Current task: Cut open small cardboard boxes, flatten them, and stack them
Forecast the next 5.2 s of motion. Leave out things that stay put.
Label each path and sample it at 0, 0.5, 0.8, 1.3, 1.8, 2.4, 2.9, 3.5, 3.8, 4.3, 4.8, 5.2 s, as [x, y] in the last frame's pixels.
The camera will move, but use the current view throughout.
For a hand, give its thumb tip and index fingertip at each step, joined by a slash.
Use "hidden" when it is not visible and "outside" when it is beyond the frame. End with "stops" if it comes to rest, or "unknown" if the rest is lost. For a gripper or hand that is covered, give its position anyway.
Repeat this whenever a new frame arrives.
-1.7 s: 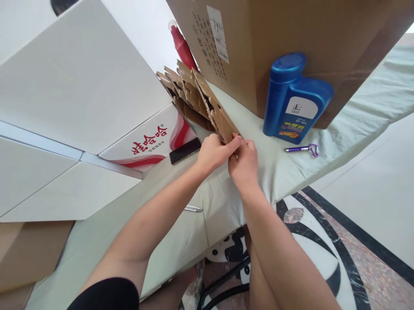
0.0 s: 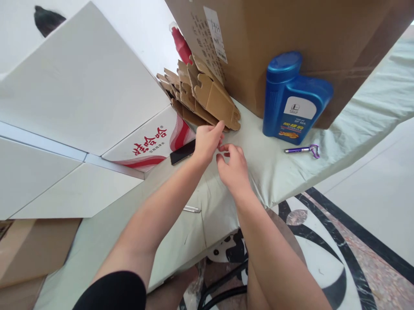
small taped cardboard box: [39, 247] [39, 247] [39, 247] [39, 247] [39, 247] [46, 251] [58, 246] [133, 253] [139, 241] [141, 238] [143, 233] [137, 238]
left hand: [221, 124]/[220, 140] [153, 200]/[148, 219] [134, 224]/[133, 242] [76, 267]/[73, 293] [43, 309]/outside outside outside outside [34, 298]/[52, 267] [78, 255]/[66, 244] [85, 256]/[90, 236] [53, 281]/[56, 274]
right hand: [219, 155]/[218, 150] [201, 167]/[199, 164] [166, 189]/[167, 187] [138, 250]/[143, 244] [126, 266]/[132, 259] [7, 306]/outside [34, 295]/[33, 288] [104, 305]/outside [115, 265]/[119, 278] [104, 266]/[102, 272] [120, 260]/[111, 255] [119, 259]/[105, 258]

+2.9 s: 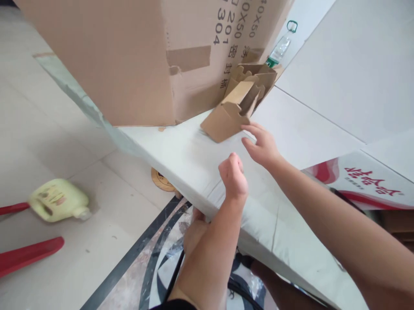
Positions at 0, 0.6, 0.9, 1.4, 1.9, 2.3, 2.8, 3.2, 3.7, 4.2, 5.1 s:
small taped cardboard box: [232, 112] [298, 212] [310, 212] [302, 207] [295, 202] [303, 204] [312, 206] [312, 208] [307, 204] [304, 202] [301, 200]
left hand: [231, 147]/[231, 172] [276, 158]/[276, 171] [315, 177]/[304, 161] [315, 178]/[313, 158] [305, 179]/[309, 169] [326, 185]/[310, 173] [344, 184]/[312, 177] [338, 178]/[311, 182] [324, 175]/[311, 189] [331, 172]/[311, 188] [332, 186]/[305, 165]
right hand: [245, 139]/[238, 129] [371, 268]/[361, 268] [401, 261]/[386, 267] outside/[411, 262] [394, 257]/[383, 240] [394, 256]/[389, 240] [408, 256]/[411, 236] [391, 261]/[398, 240] [388, 250]/[391, 234] [359, 235]/[346, 222] [379, 246]/outside

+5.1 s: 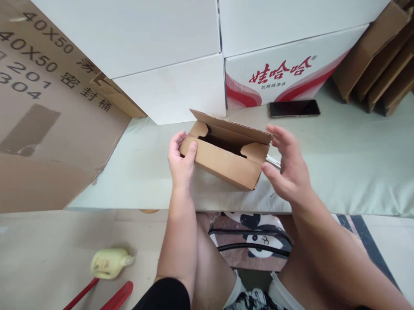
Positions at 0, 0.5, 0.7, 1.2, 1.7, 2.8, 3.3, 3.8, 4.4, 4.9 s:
small taped cardboard box: [226, 153] [224, 155] [224, 154] [228, 152] [239, 172] [231, 161] [238, 162] [239, 156] stops
white utility knife: [274, 161] [274, 161] [274, 161] [274, 161] [274, 161] [274, 161] [274, 161] [274, 161] [277, 175] [320, 139]
left hand: [196, 141]/[184, 133] [195, 141]/[191, 134] [193, 141]/[191, 134] [188, 141]/[184, 132] [194, 153]/[199, 133] [188, 140]/[198, 149] [194, 144]/[193, 152] [210, 157]/[211, 152] [208, 157]/[213, 152] [212, 163]/[230, 153]
right hand: [258, 165]/[270, 128] [240, 194]/[238, 154] [238, 188]/[238, 155] [242, 180]/[243, 156] [278, 143]/[255, 151] [279, 172]/[275, 128] [275, 155]/[265, 138] [283, 140]/[275, 138] [272, 160]/[274, 160] [331, 128]/[326, 132]

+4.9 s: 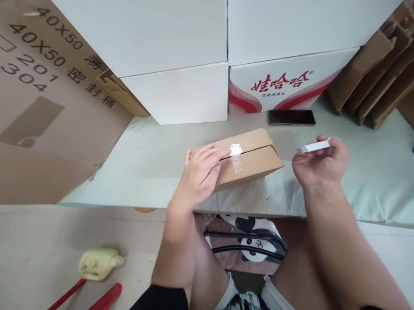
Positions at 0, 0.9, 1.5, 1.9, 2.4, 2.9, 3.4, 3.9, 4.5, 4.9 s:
small taped cardboard box: [237, 159] [237, 161] [236, 160] [235, 161] [236, 160] [235, 160] [240, 157] [237, 159] [236, 166] [237, 170]
white utility knife: [314, 146] [310, 158] [284, 165] [284, 166] [283, 167] [293, 163] [296, 144] hidden hidden hidden
left hand: [214, 164]/[231, 155] [244, 193]/[249, 164] [244, 192]/[251, 167] [244, 192]/[251, 168] [244, 191]/[251, 167] [244, 191]/[251, 165] [237, 177]/[239, 160] [200, 158]/[201, 165] [196, 156]/[202, 165] [205, 169]/[207, 174]
right hand: [325, 137]/[320, 141] [285, 154]/[288, 154] [261, 167]/[264, 164] [261, 167]/[264, 166] [259, 165]/[262, 167] [267, 160]/[273, 165] [285, 152]/[289, 150] [281, 149]/[274, 148] [275, 169]/[259, 167] [274, 178]/[259, 172]

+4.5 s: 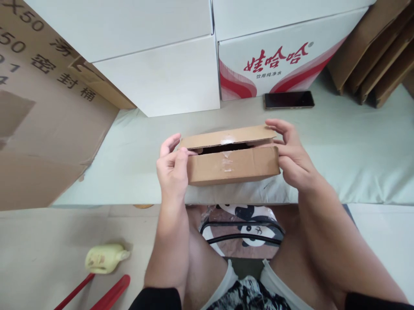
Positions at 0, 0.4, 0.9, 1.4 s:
left hand: [184, 148]/[192, 158] [193, 161]/[199, 167] [177, 151]/[201, 148] [180, 155]/[200, 153]
right hand: [270, 157]/[253, 156] [269, 166]/[253, 161] [273, 162]/[259, 157] [273, 160]/[261, 156]

